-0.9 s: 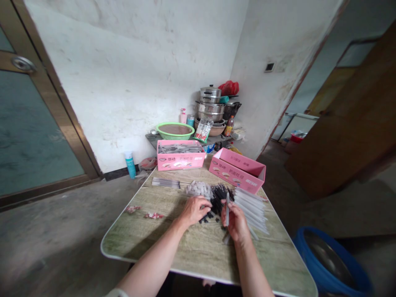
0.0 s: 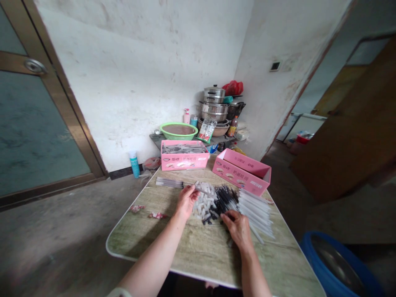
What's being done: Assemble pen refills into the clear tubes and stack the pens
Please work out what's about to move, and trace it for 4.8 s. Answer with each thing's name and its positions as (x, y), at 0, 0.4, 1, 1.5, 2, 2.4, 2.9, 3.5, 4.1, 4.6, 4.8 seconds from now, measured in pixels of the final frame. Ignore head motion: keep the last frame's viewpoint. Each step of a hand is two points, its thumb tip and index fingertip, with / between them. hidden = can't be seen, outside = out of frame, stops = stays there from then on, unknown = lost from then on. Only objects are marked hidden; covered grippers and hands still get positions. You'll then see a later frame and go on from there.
clear pen tube: (210, 203) (210, 202) (214, 200) (214, 200) (215, 201) (216, 201) (216, 201) (216, 201) (217, 202) (226, 200) (227, 199)
left hand: (196, 186)/(194, 188) (198, 187)/(195, 189) (204, 191)/(201, 191) (205, 192)/(202, 191) (206, 193)/(203, 192) (206, 194)/(203, 192) (206, 193)/(203, 192) (207, 193)/(203, 192) (207, 193)/(203, 193) (208, 198)/(207, 196) (204, 213)/(205, 213)
right hand: (222, 215)/(225, 221) (222, 213)/(223, 216) (227, 209)/(227, 205) (225, 209)/(226, 206) (226, 208)/(226, 207) (230, 206)/(224, 214) (230, 206)/(225, 210) (229, 207)/(226, 213) (229, 207)/(225, 212) (231, 206)/(228, 213) (233, 205)/(230, 213)

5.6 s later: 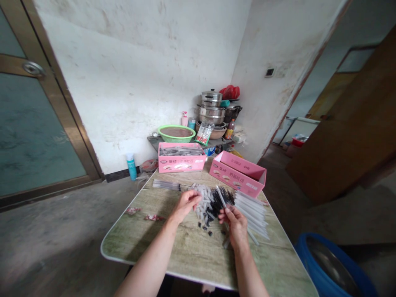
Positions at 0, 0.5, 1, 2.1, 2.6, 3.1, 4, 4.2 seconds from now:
clear pen tube: (222, 198) (205, 206) (206, 206) (176, 188) (171, 188) (167, 187) stops
left hand: (201, 198)/(202, 199) (194, 190)/(194, 189) (199, 194)/(198, 194) (181, 185)/(178, 183) unknown
right hand: (226, 208)/(225, 207) (215, 213)/(215, 223) (213, 214)/(211, 216) (220, 209)/(216, 212) (223, 209)/(220, 217) (244, 210)/(237, 211) (214, 214)/(212, 215) (213, 214)/(212, 214)

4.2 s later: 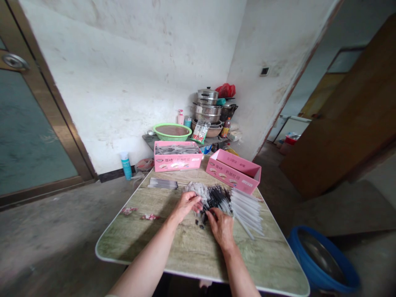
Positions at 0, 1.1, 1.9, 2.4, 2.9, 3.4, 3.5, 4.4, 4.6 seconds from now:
clear pen tube: hidden (222, 203) (222, 203) (221, 203) (208, 210) (211, 199) (212, 200) (224, 193) (224, 192)
thin black-tipped pen refill: (203, 202) (199, 200) (197, 216) (200, 204) hidden hidden hidden hidden hidden
left hand: (202, 197)/(201, 200) (197, 194)/(198, 197) (207, 210)/(209, 218) (191, 187)/(206, 200) (196, 190)/(205, 198) (202, 198)/(201, 199) (202, 199)/(200, 200) (207, 214)/(211, 215) (207, 213)/(211, 216)
right hand: (210, 211)/(209, 211) (224, 200)/(224, 206) (225, 202)/(225, 205) (225, 202)/(225, 205) (210, 211)/(210, 209) (220, 203)/(218, 204) (221, 203)/(218, 203) (224, 204)/(225, 201) (223, 204)/(223, 202)

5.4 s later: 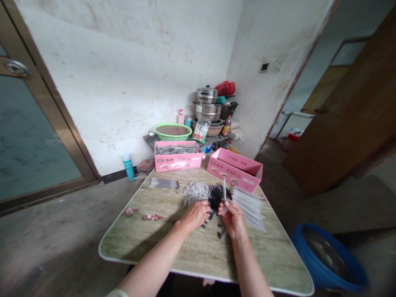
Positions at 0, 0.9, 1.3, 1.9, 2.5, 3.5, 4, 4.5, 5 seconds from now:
clear pen tube: (225, 192) (213, 197) (204, 200) stops
left hand: (209, 214)/(211, 217) (205, 196)/(203, 198) (194, 189)/(193, 189) (194, 191)/(193, 189) (195, 191)/(195, 190) (196, 191)/(194, 190) (196, 193)/(196, 189) (195, 189)/(193, 197) (194, 188)/(194, 195)
right hand: (225, 203)/(223, 200) (217, 206)/(215, 206) (214, 209)/(213, 210) (212, 210)/(211, 211) (212, 210)/(212, 211) (212, 210)/(211, 210) (214, 208)/(213, 213) stops

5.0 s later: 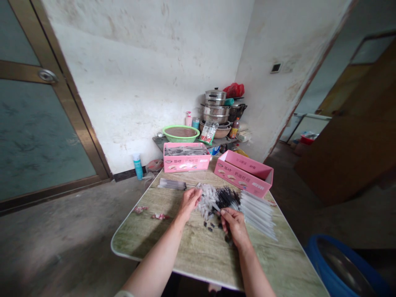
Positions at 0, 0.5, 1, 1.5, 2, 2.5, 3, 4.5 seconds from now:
clear pen tube: (213, 205) (212, 205) (213, 205) (223, 201) (224, 201) (228, 199) (229, 208) (225, 209)
left hand: (202, 190)/(202, 197) (202, 190)/(201, 197) (205, 194)/(203, 198) (209, 211)/(209, 209) (210, 215)/(215, 211) (200, 191)/(200, 189) (212, 203)/(211, 200) (220, 210)/(217, 209)
right hand: (222, 210)/(220, 217) (222, 210)/(220, 217) (222, 210)/(219, 216) (230, 207)/(226, 210) (230, 207)/(226, 211) (230, 207)/(227, 209) (229, 209)/(229, 210) (226, 207)/(225, 215)

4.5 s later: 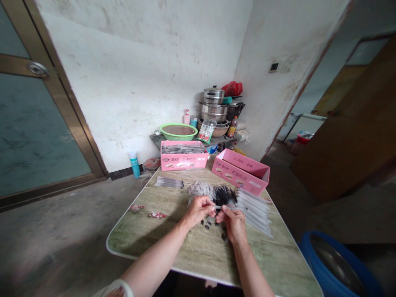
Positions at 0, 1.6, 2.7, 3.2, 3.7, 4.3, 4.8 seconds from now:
clear pen tube: (222, 207) (165, 190) stops
thin black-tipped pen refill: hidden (215, 196) (217, 198) (218, 198) (215, 195) (215, 194) (203, 187)
left hand: (217, 208)/(213, 207) (212, 198)/(217, 197) (209, 198)/(213, 199) (210, 198)/(213, 200) (209, 197)/(212, 197) (209, 197)/(212, 197) (205, 193)/(207, 191)
right hand: (222, 205)/(221, 213) (243, 205)/(236, 208) (249, 213)/(249, 211) (246, 212)/(246, 211) (246, 210)/(245, 212) (239, 208)/(242, 209) (242, 197)/(242, 204)

